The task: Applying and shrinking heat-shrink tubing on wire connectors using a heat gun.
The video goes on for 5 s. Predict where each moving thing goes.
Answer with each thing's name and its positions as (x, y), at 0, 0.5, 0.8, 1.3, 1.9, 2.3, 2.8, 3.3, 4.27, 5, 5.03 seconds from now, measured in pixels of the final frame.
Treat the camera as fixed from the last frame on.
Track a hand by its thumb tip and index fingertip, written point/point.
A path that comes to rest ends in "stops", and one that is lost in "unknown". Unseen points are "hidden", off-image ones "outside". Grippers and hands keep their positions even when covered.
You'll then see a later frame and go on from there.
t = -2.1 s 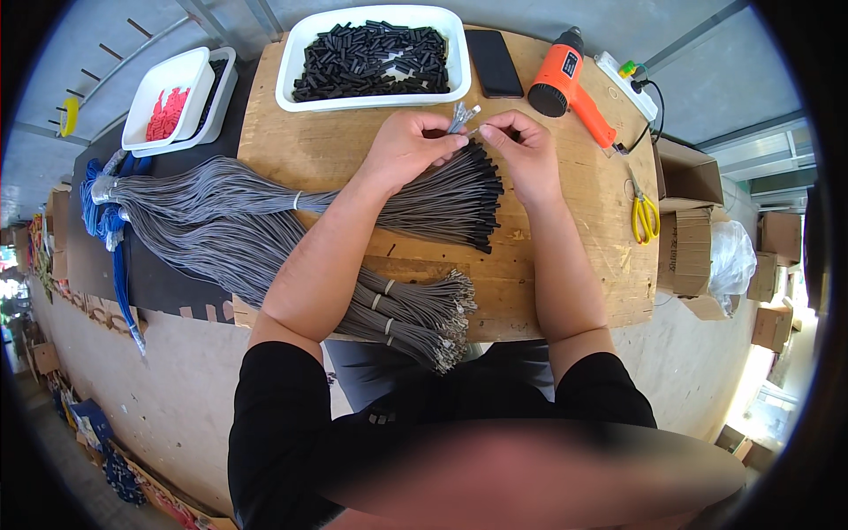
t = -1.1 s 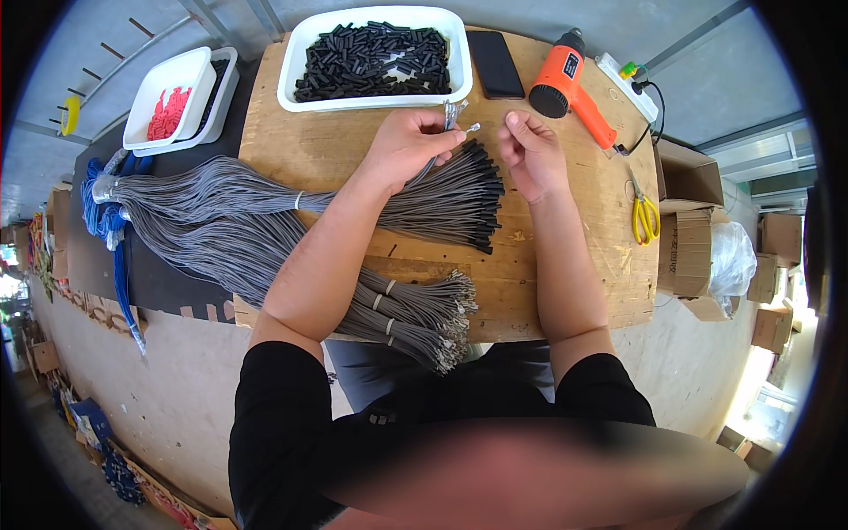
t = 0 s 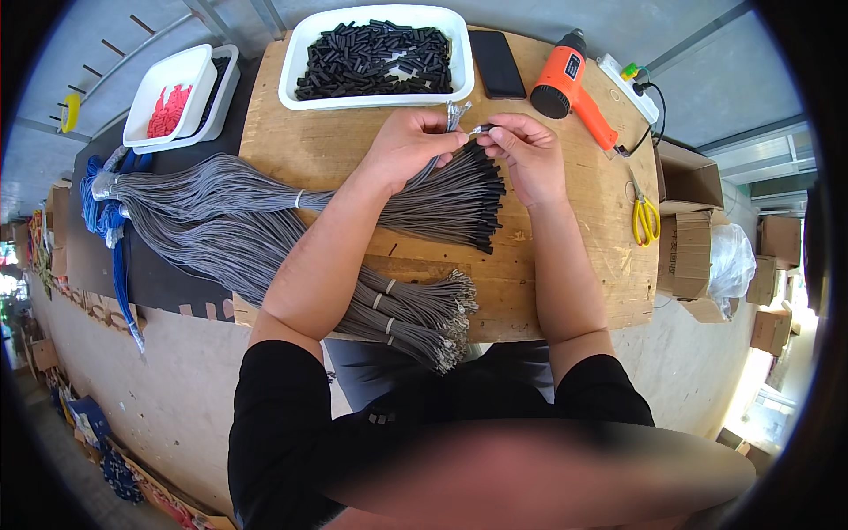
small bunch of grey wires with metal terminals: (453, 122) (454, 125) (456, 125) (456, 124) (456, 124) (450, 120) (463, 123) (481, 122) (478, 118) (473, 120) (470, 120)
handful of black heat-shrink sleeves: hidden hidden hidden hidden hidden hidden hidden (359, 74) (422, 3) (427, 9) (425, 9)
left hand: (463, 139)/(461, 140) (465, 142)/(462, 145) (465, 142)/(463, 145) (465, 143)/(461, 149) (463, 140)/(462, 142) (458, 135)/(460, 134) (464, 142)/(462, 148) (479, 140)/(479, 146) (476, 134)/(475, 147) (475, 138)/(469, 149) (473, 137)/(467, 149)
right hand: (495, 131)/(490, 118) (494, 130)/(488, 120) (497, 128)/(491, 120) (509, 120)/(492, 124) (509, 117)/(496, 121) (516, 114)/(507, 112) (394, 77)/(372, 54) (369, 85)/(349, 78) outside outside outside

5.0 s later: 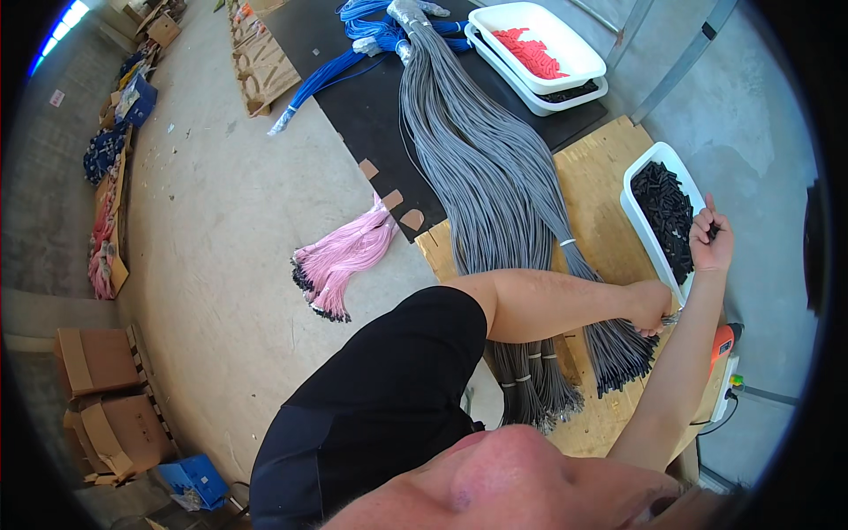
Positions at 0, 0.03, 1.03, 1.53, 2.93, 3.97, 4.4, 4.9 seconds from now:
handful of black heat-shrink sleeves: (713, 231) (711, 228) (672, 362) hidden hidden (667, 359) stops
right hand: (715, 212)/(710, 197) (713, 210)/(707, 195) (684, 340)/(680, 330) (671, 336)/(669, 330) (673, 340)/(676, 332) (683, 343)/(675, 338) (678, 341)/(672, 337) (674, 335)/(675, 326)

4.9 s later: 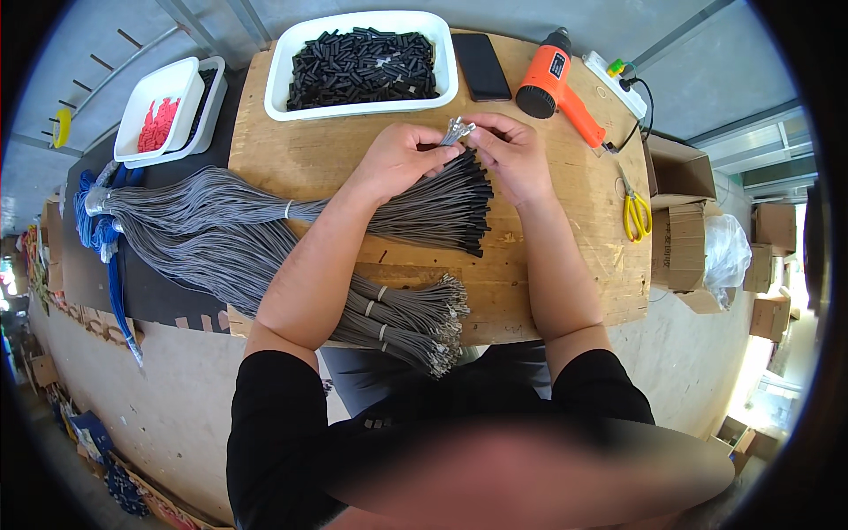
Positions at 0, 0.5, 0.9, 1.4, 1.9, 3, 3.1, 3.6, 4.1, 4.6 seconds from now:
small bunch of grey wires with metal terminals: (452, 135) (439, 128) stops
black heat-shrink sleeve: hidden hidden hidden (484, 126) (470, 129) (469, 138) (471, 136) (471, 138) (466, 141) hidden
right hand: (475, 130)/(468, 121) (468, 136)/(467, 134) (500, 121)/(486, 111) (495, 121)/(486, 123) (479, 133)/(473, 123) (481, 131)/(473, 127) (485, 127)/(476, 126) (486, 126)/(470, 130) (487, 126)/(472, 130) (492, 122)/(482, 117)

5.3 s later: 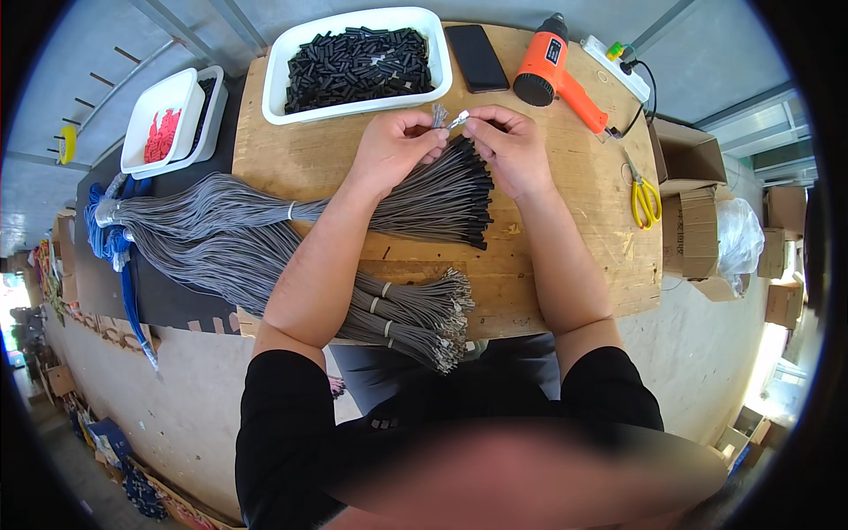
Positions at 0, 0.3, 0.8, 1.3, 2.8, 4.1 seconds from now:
black heat-shrink sleeve: hidden hidden hidden (494, 116) (467, 116) (476, 115)
right hand: (470, 121)/(465, 116) (465, 129)/(461, 124) (499, 109)/(490, 103) (495, 117)/(488, 103) (475, 117)/(471, 109) (493, 103)/(484, 110)

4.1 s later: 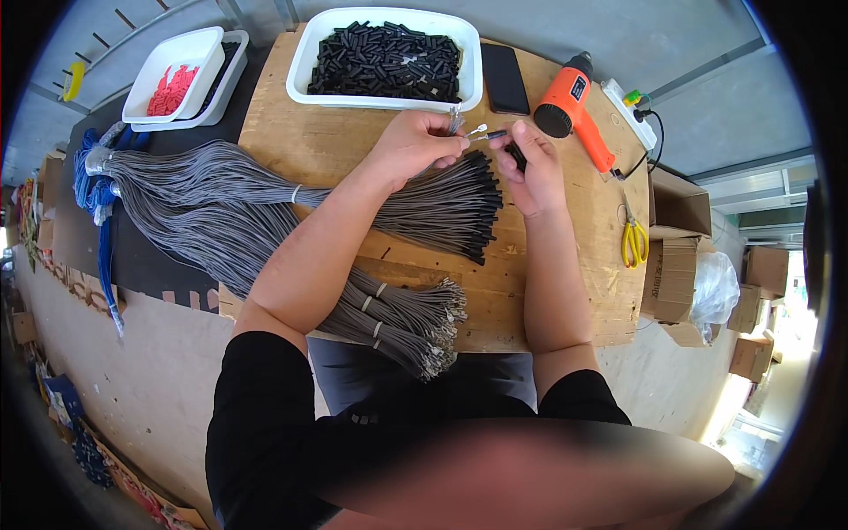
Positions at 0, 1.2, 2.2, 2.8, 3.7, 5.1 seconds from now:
right hand: (515, 126)/(505, 131) (512, 132)/(503, 128) (503, 134)/(498, 123) (501, 135)/(498, 124) (498, 133)/(495, 129) (511, 130)/(503, 135)

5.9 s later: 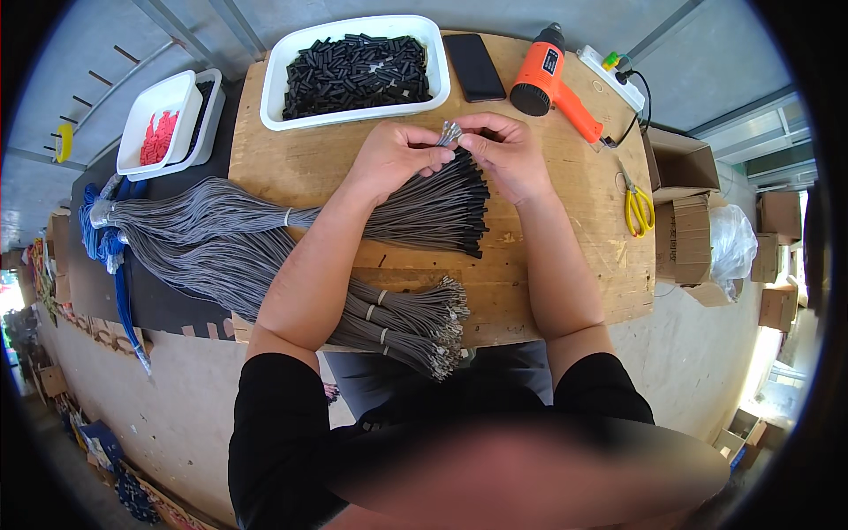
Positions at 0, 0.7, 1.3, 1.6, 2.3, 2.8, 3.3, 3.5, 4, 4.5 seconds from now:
small bunch of grey wires with metal terminals: (448, 136) (436, 127) (433, 125) (432, 124) (433, 123) (435, 126) (435, 127) (437, 126) stops
handful of black heat-shrink sleeves: (489, 135) (493, 134) (508, 142) (501, 143) hidden hidden hidden hidden (493, 147) (488, 154)
black heat-shrink sleeve: hidden hidden hidden (484, 118) (466, 128) (464, 128) (462, 133) (463, 132) (470, 132) (463, 138)
left hand: (449, 156)/(450, 148) (441, 142)/(443, 139) (439, 136)/(440, 140) (438, 135)/(439, 140) (440, 136)/(442, 141) (442, 142)/(443, 142) stops
right hand: (463, 135)/(457, 120) (464, 134)/(462, 130) (497, 119)/(490, 110) (492, 117)/(485, 116) (474, 129)/(467, 121) (473, 129)/(469, 118) (472, 135)/(467, 124) (474, 132)/(470, 122) (486, 120)/(473, 125) (474, 127)/(464, 131)

